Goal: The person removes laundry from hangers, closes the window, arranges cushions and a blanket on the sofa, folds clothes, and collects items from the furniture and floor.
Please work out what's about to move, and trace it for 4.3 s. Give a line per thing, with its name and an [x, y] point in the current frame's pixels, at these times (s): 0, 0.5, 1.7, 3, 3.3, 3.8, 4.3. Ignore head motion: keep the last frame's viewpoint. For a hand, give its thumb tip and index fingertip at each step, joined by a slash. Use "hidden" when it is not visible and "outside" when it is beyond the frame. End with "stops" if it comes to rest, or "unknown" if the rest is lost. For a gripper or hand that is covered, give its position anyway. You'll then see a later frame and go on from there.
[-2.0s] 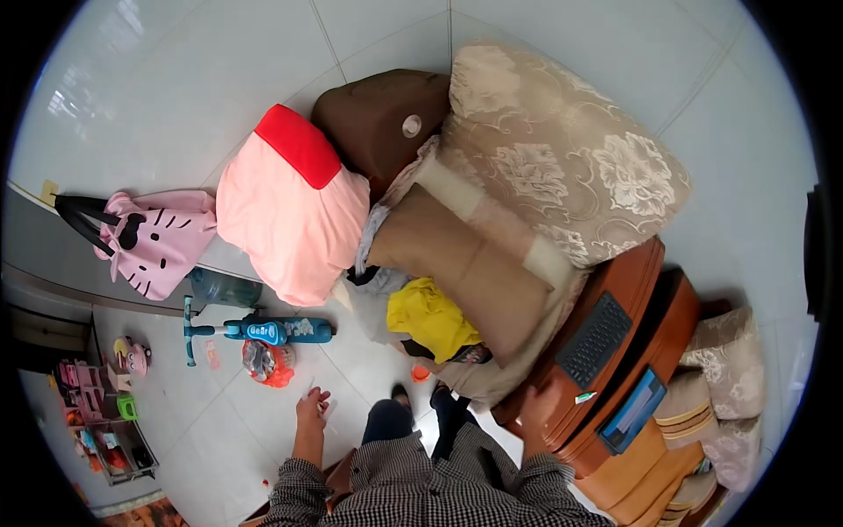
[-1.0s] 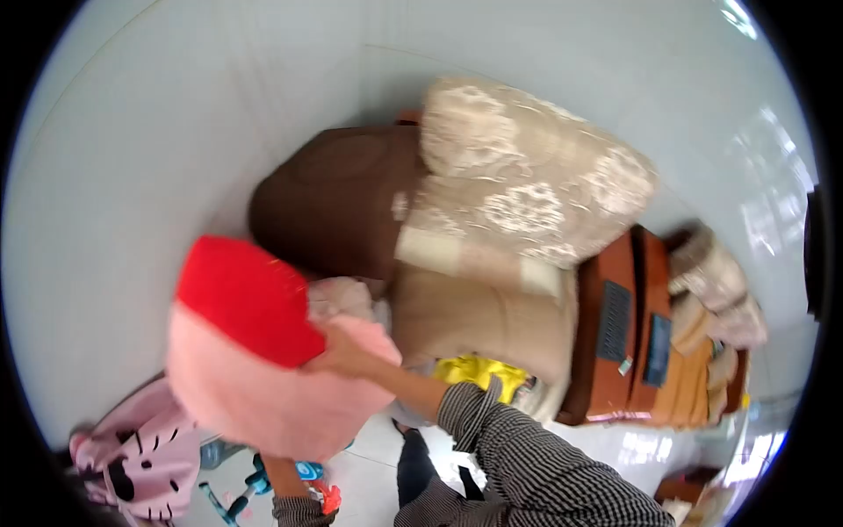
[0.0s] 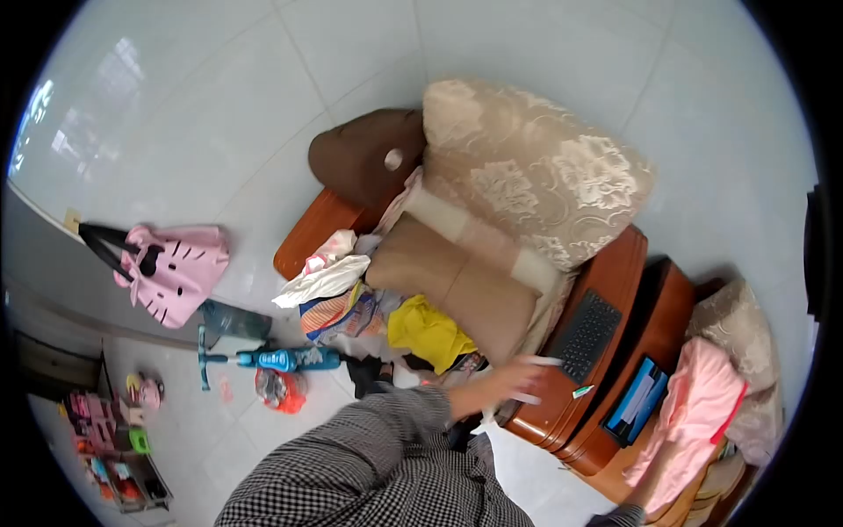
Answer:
pink and red garment: [692, 415] [654, 459] stops
bundle of striped clothes: [332, 292] [282, 315] [314, 366] [355, 378] [356, 388] [358, 411] [641, 389]
small white wrapper: [537, 366] [295, 372] [259, 379] hidden hidden hidden hidden
left hand: [547, 372]/[558, 363] [288, 348]/[293, 354] [262, 383]/[254, 382] [335, 388]/[326, 385] [351, 387]/[360, 391] [361, 408]/[369, 408] [479, 374]/[479, 358]
right hand: [681, 428]/[688, 422] [447, 374]/[457, 363] [354, 423]/[355, 417] [372, 365]/[373, 365] [363, 388]/[362, 390] [346, 440]/[356, 414] [608, 450]/[636, 447]

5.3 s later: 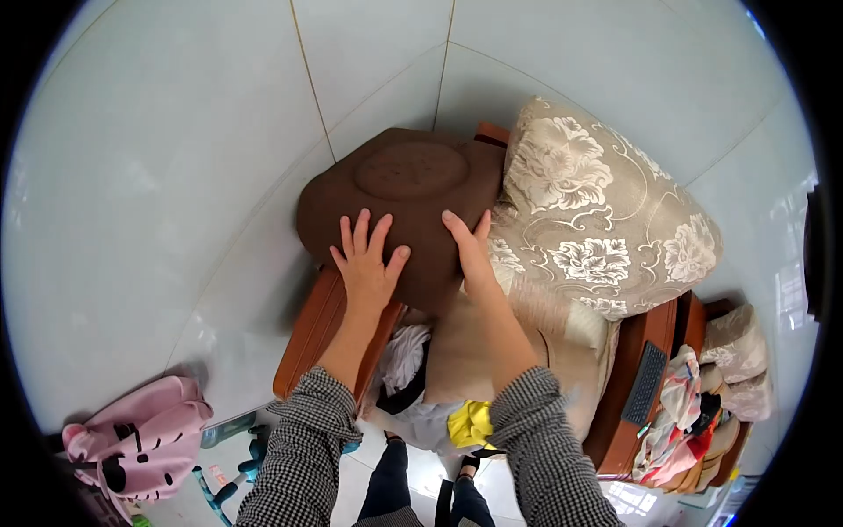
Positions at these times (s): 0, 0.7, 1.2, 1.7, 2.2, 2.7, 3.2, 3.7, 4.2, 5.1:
brown square cushion: [399, 211] [399, 191] [392, 193] [399, 197] [393, 172] [399, 175] [402, 174] [411, 172] [421, 169] [444, 169]
wooden armchair: [507, 329] [507, 329] [503, 341] [506, 348] [518, 331] [517, 333] [514, 327] hidden hidden [519, 306]
left hand: [409, 249]/[388, 221] [337, 289]/[319, 266] [287, 393]/[317, 404] [273, 386]/[313, 392] [284, 369]/[316, 378] [289, 364]/[312, 382] [251, 369]/[279, 371] unknown
right hand: [454, 222]/[488, 212] [460, 248]/[481, 230] [456, 244]/[478, 224] [461, 252]/[480, 238] [457, 231]/[478, 220] [467, 236]/[494, 228] [466, 242]/[496, 232] [467, 230]/[493, 227] [491, 221]/[511, 222] [508, 201]/[530, 208]

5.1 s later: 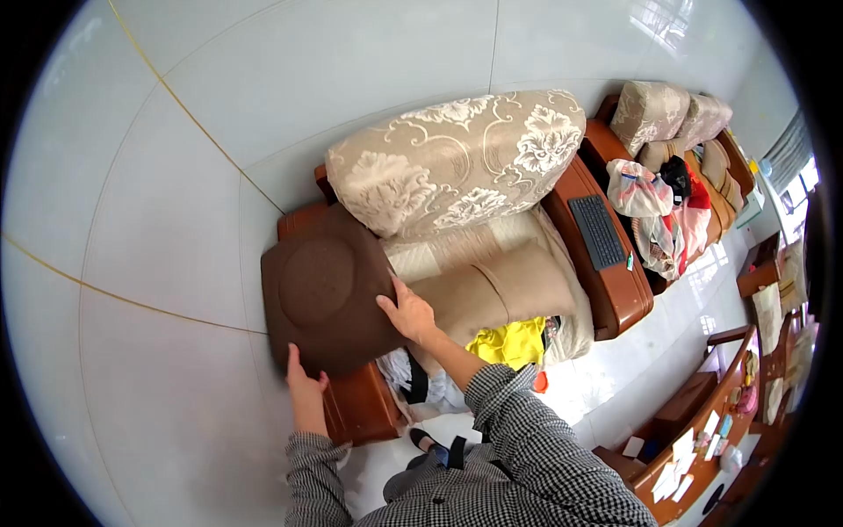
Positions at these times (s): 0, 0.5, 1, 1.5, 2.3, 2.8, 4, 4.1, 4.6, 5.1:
long tan pillow: [490, 292] [490, 292] [490, 292] [490, 292] [490, 292] [490, 292] [490, 292] [490, 292] [530, 289] [669, 178]
left hand: [291, 342]/[300, 356] [403, 287]/[385, 266] [404, 281]/[398, 262] [414, 291]/[409, 268] [480, 444]/[463, 441] [571, 436]/[563, 434] [611, 296]/[604, 309] [597, 303]/[591, 318] [534, 271]/[519, 272] [694, 208]/[681, 204]
right hand: [383, 298]/[400, 275] [469, 178]/[453, 141] [433, 139]/[429, 99] [550, 254]/[548, 237] [641, 354]/[640, 346] [641, 322]/[642, 321] [641, 287]/[633, 300] [640, 289]/[635, 302] [644, 286]/[646, 286] [729, 227]/[717, 222]

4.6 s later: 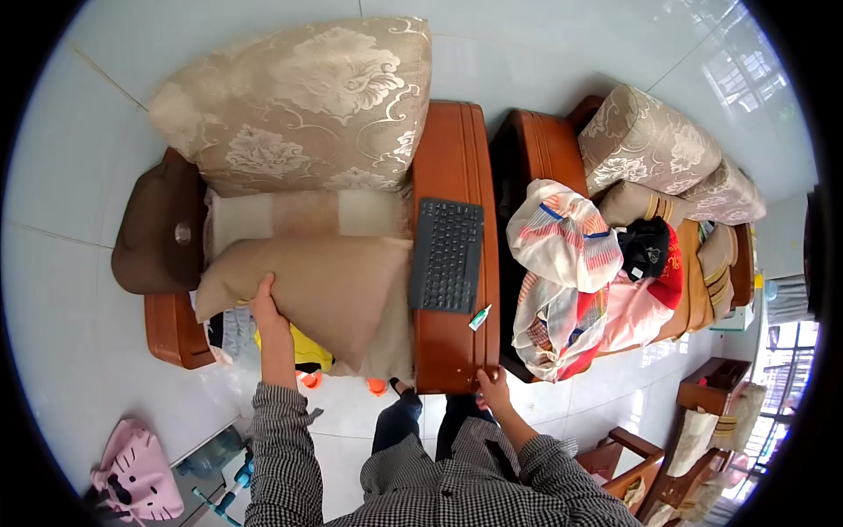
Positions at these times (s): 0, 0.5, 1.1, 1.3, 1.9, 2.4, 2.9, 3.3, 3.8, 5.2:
long tan pillow: [314, 292] [603, 241] [607, 251] stops
light grey garment: [233, 332] [233, 332] [233, 332] [233, 332] [275, 323] [360, 332] [466, 315] [442, 308] [403, 288] [382, 270]
bundle of yellow and purple clothes: [307, 349] [307, 349] [307, 349] [307, 349] [315, 293] [459, 309] [504, 357] [493, 370] [437, 372] [474, 327]
left hand: [269, 275]/[267, 268] [572, 327]/[557, 300] [286, 403]/[273, 404] [254, 360]/[232, 355] [279, 345]/[288, 345] [360, 420]/[376, 393] [478, 339]/[456, 324] [466, 323]/[448, 286] [217, 249]/[207, 219] [358, 240]/[361, 249]
right hand: [479, 371]/[496, 368] [657, 383]/[645, 358] [412, 376]/[420, 355] [361, 356]/[385, 337] [289, 334]/[310, 314] [431, 374]/[437, 345] [466, 367]/[483, 357] [466, 376]/[481, 372] [461, 356]/[482, 343] [449, 318]/[476, 293]

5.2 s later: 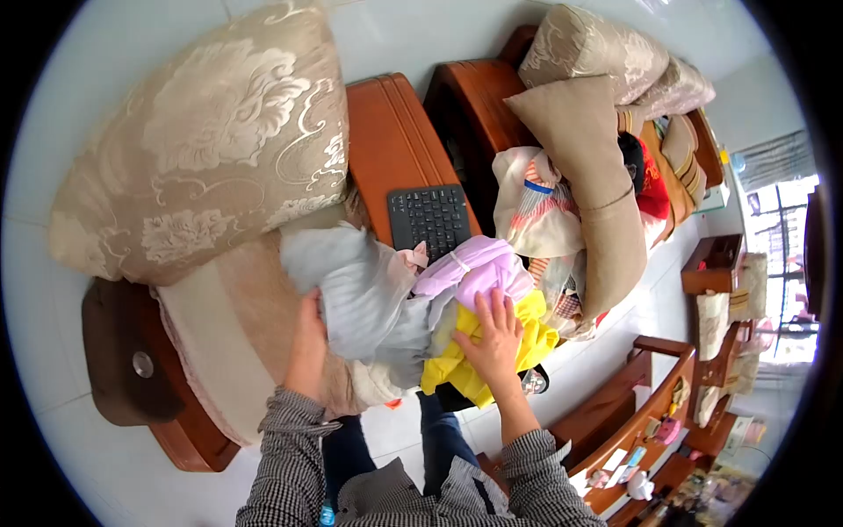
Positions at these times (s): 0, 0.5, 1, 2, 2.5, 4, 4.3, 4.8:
brown square cushion: [128, 356] [128, 356] [128, 356] [128, 356] [128, 356] [128, 356] [161, 340] [168, 340]
large floral back cushion: [211, 152] [211, 152] [211, 152] [193, 158] [192, 171] [519, 100] [498, 90] [394, 128]
light grey garment: [362, 300] [711, 129] [612, 195] [591, 258] stops
bundle of yellow and purple clothes: [490, 329] [511, 326] [522, 323] [477, 327] stops
left hand: [323, 283]/[331, 287] [765, 163]/[748, 133] [622, 230]/[624, 213] [54, 222]/[62, 228] [36, 249]/[44, 241] [241, 393]/[225, 381] [148, 365]/[118, 368] [147, 367]/[120, 368]
right hand: [462, 335]/[482, 297] [477, 359]/[495, 317] [479, 367]/[487, 338] [252, 37]/[292, 34] [328, 95]/[322, 97] [622, 202]/[643, 181] [558, 210]/[582, 182] [214, 299]/[228, 301]

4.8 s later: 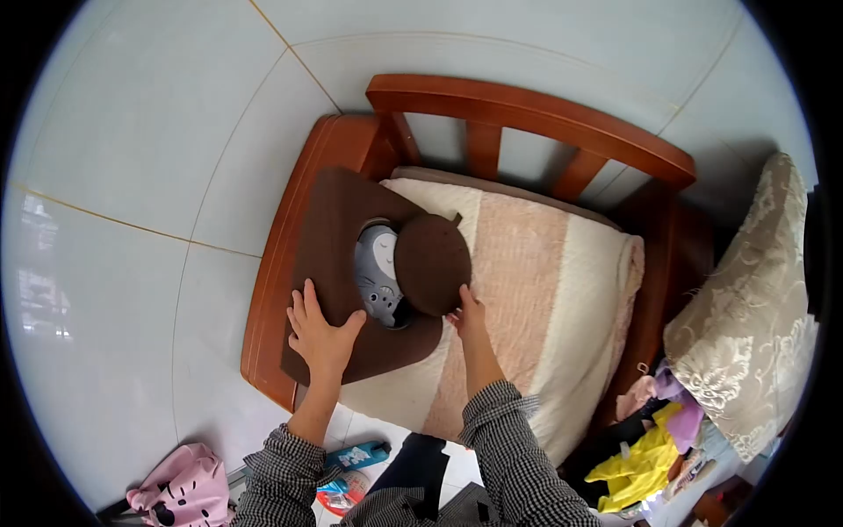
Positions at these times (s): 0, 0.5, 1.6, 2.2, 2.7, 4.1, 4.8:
brown square cushion: [362, 277] [352, 276] [283, 319] [277, 312] stops
cream and beige striped seat cover: [511, 310] [511, 310] [511, 310] [511, 310] [507, 301] [554, 308] [520, 296]
small purple item: hidden [448, 266] [448, 266] [448, 266] [403, 213] hidden [403, 169]
left hand: [361, 317]/[307, 283] [315, 316]/[281, 283] [252, 315]/[240, 296] [441, 313]/[435, 296] [413, 211]/[403, 210] [379, 234]/[361, 240] [420, 170]/[404, 166]
right hand: [462, 286]/[463, 292] [417, 292]/[437, 279] [305, 372]/[332, 351] [564, 348]/[577, 336] [601, 274]/[621, 247] [703, 316]/[707, 304] [652, 255]/[667, 253]

